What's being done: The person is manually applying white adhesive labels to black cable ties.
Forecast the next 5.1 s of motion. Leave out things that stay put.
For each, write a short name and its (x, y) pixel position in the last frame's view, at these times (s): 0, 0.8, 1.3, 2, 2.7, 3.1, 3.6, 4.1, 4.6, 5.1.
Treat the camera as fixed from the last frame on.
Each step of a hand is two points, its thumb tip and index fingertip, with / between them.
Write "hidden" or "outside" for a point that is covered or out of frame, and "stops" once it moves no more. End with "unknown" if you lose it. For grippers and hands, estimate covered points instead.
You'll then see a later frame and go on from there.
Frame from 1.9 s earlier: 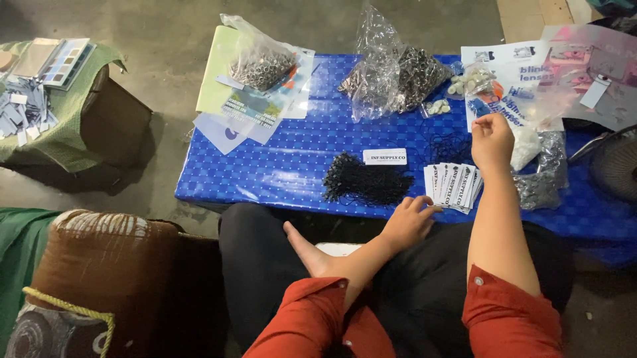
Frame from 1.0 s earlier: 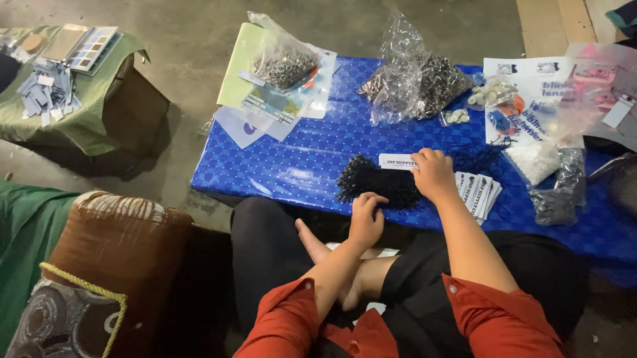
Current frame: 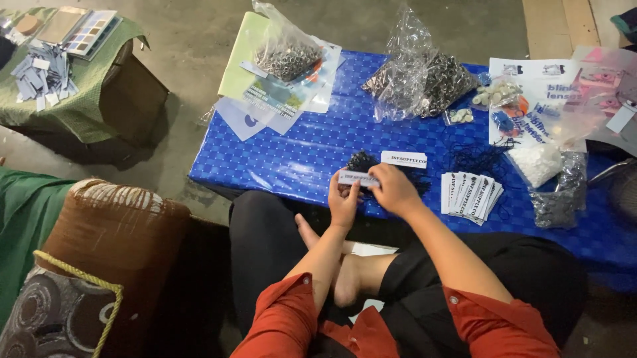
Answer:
white printed label tag: (359, 179) (348, 182) (338, 175) (347, 177) (349, 179) (349, 178) (390, 194) (381, 183) (390, 199) (389, 193)
thin black string tie: hidden hidden hidden (379, 184) (415, 154) (448, 139) (393, 175) (408, 168) (381, 182) (375, 180)
left hand: (356, 181)/(345, 170) (343, 177)/(337, 173) (329, 176)/(326, 171) (338, 175)/(334, 171) (341, 177)/(336, 171) (340, 177)/(336, 172) (382, 186)/(384, 182) (371, 182)/(370, 177) (387, 185)/(386, 184) (382, 185)/(380, 185)
right hand: (370, 187)/(369, 173) (427, 157)/(421, 151) (374, 182)/(374, 181) (373, 185)/(373, 181) (429, 139)/(427, 136) (471, 128)/(470, 126) (401, 166)/(398, 166) (420, 169)/(422, 171) (389, 187)/(377, 182) (378, 183)/(371, 178)

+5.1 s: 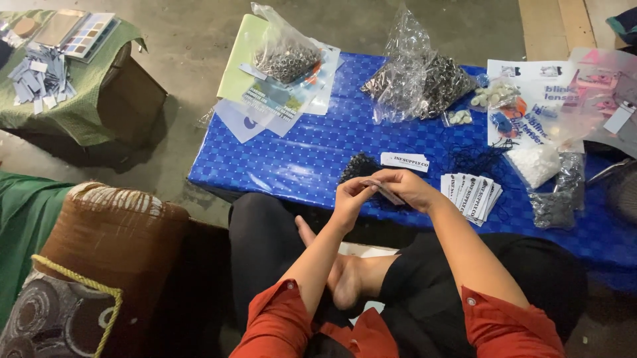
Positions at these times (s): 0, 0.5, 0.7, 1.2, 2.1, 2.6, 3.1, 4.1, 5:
white printed label tag: (387, 194) (375, 187) (374, 189) (374, 191) (371, 192) (373, 190) (388, 198) (477, 194) (475, 194)
thin black string tie: (373, 181) (385, 163) (382, 166) (379, 172) (376, 180) (392, 167) (434, 163) (519, 158) (494, 158)
left hand: (380, 185)/(378, 186) (370, 181)/(372, 180) (370, 183)/(370, 185) (371, 185)/(370, 185) (373, 186)/(374, 185) (372, 187)/(372, 190) (387, 195)/(379, 194) (478, 206)/(485, 199) (455, 217)/(463, 209)
right hand: (376, 184)/(369, 179) (398, 156)/(393, 158) (388, 162)/(385, 163) (381, 174)/(380, 176) (379, 181)/(374, 177) (398, 164)/(397, 159) (466, 139)/(465, 138) (566, 132)/(570, 129) (512, 146)/(519, 131)

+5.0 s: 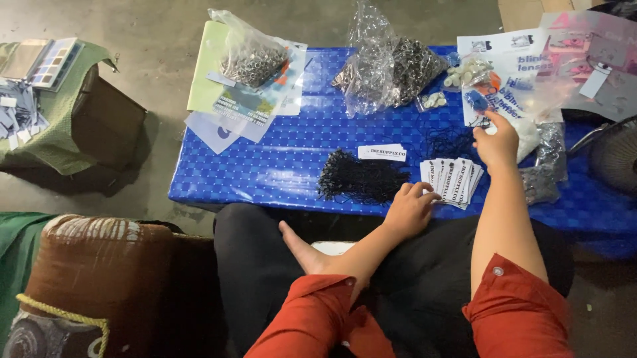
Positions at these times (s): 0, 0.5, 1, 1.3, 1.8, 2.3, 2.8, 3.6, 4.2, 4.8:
white printed label tag: (382, 152) (384, 150) (385, 145) (339, 169) (318, 180) (324, 180) (343, 185) (334, 182) (341, 183) (355, 193)
thin black string tie: hidden hidden hidden hidden hidden (351, 173) (342, 176) (353, 166) (357, 175) (371, 173)
left hand: (431, 207)/(438, 198) (365, 197)/(373, 189) (337, 185)/(342, 176) (334, 176)/(334, 174) (312, 184)/(314, 177) (320, 182)/(327, 176) (347, 190)/(345, 188) (340, 185)/(339, 185) (344, 188)/(347, 184) (361, 197)/(360, 196)
right hand: (479, 128)/(485, 111) (403, 162)/(402, 150) (406, 153)/(402, 140) (358, 175)/(353, 161) (353, 183)/(350, 183) (351, 178)/(352, 173) (342, 176)/(342, 170) (366, 156)/(368, 154) (368, 176)/(360, 171) (380, 158)/(375, 154)

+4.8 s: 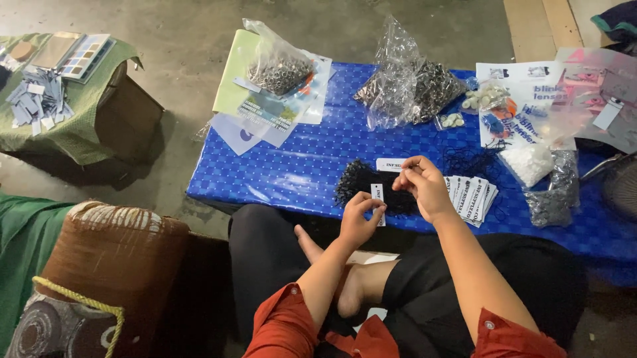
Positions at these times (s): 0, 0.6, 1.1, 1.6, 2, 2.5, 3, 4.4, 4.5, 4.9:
white printed label tag: (378, 203) (365, 195) (368, 194) (370, 195) (381, 198) stops
thin black string tie: (397, 184) (381, 200) (379, 194) (382, 199) (387, 186) stops
left hand: (384, 207)/(383, 206) (370, 203)/(369, 202) (373, 204)/(372, 204) (374, 205)/(375, 204) (381, 209)/(384, 201) stops
right hand: (407, 171)/(402, 166) (384, 199)/(385, 202) (383, 187)/(382, 198) (386, 201)/(385, 207) (390, 188)/(390, 191) (390, 187)/(392, 193) (391, 188)/(391, 189) (385, 189)/(384, 196) stops

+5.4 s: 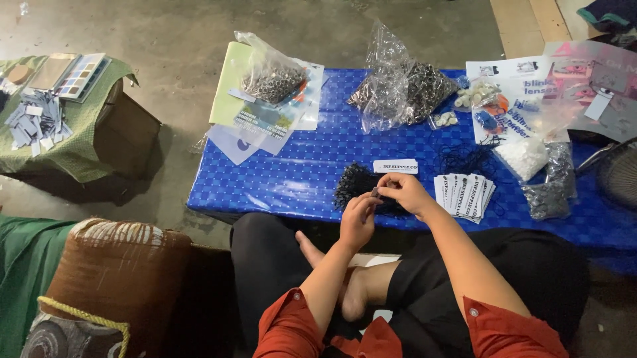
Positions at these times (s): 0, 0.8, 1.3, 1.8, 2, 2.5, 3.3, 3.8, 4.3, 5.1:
white printed label tag: (374, 198) (372, 197) (455, 195) (471, 192) (469, 191) (465, 191) hidden hidden hidden hidden
white printed label tag: (396, 166) (396, 166) (396, 166) (396, 166) (396, 166) (396, 166) (396, 166) (398, 161) (337, 181) (349, 194)
thin black string tie: (378, 189) (405, 169) (495, 156) (513, 154) (508, 154) (486, 154) hidden hidden hidden hidden
left hand: (373, 209)/(380, 205) (372, 209)/(380, 203) (440, 207)/(454, 200) (473, 197)/(477, 197) (461, 203)/(471, 196) (441, 209)/(448, 202) (365, 197)/(373, 190) (358, 195)/(366, 189) (326, 180)/(322, 174) (342, 184)/(341, 173)
right hand: (378, 191)/(377, 189) (431, 158)/(432, 154) (528, 134)/(533, 130) (550, 132)/(555, 131) (539, 135)/(543, 133) (507, 141)/(509, 135) (416, 168)/(416, 160) (413, 167)/(413, 157) (363, 190)/(360, 179) (367, 197)/(364, 199)

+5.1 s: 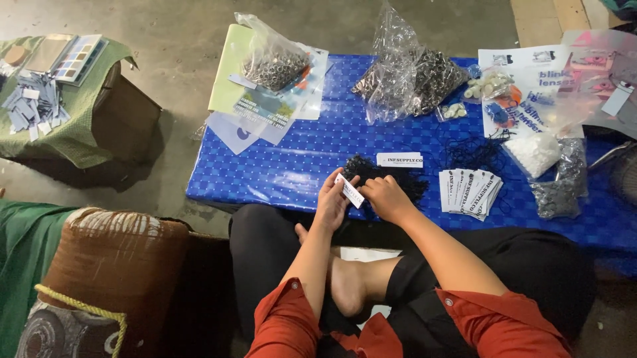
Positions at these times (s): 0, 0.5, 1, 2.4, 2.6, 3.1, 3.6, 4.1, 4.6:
white printed label tag: (349, 191) (350, 191) (350, 192) (342, 193) (343, 188) (359, 178) (355, 177) (359, 180) (359, 184)
thin black string tie: hidden (377, 182) (406, 158) (374, 177) (377, 170) (366, 175) stops
left hand: (343, 180)/(342, 168) (342, 181)/(341, 169) (344, 181)/(341, 170) (340, 170)/(344, 166) (344, 172)/(347, 168) (364, 183)/(368, 175) (360, 182)/(367, 174) (359, 182)/(363, 169) (368, 185)/(364, 176)
right hand: (367, 195)/(365, 196) (375, 181)/(374, 179) (419, 142)/(420, 139) (393, 179)/(388, 177) (401, 178)/(395, 179) (370, 185)/(364, 169) (366, 186)/(363, 174) (369, 186)/(369, 185) (367, 180)/(372, 185)

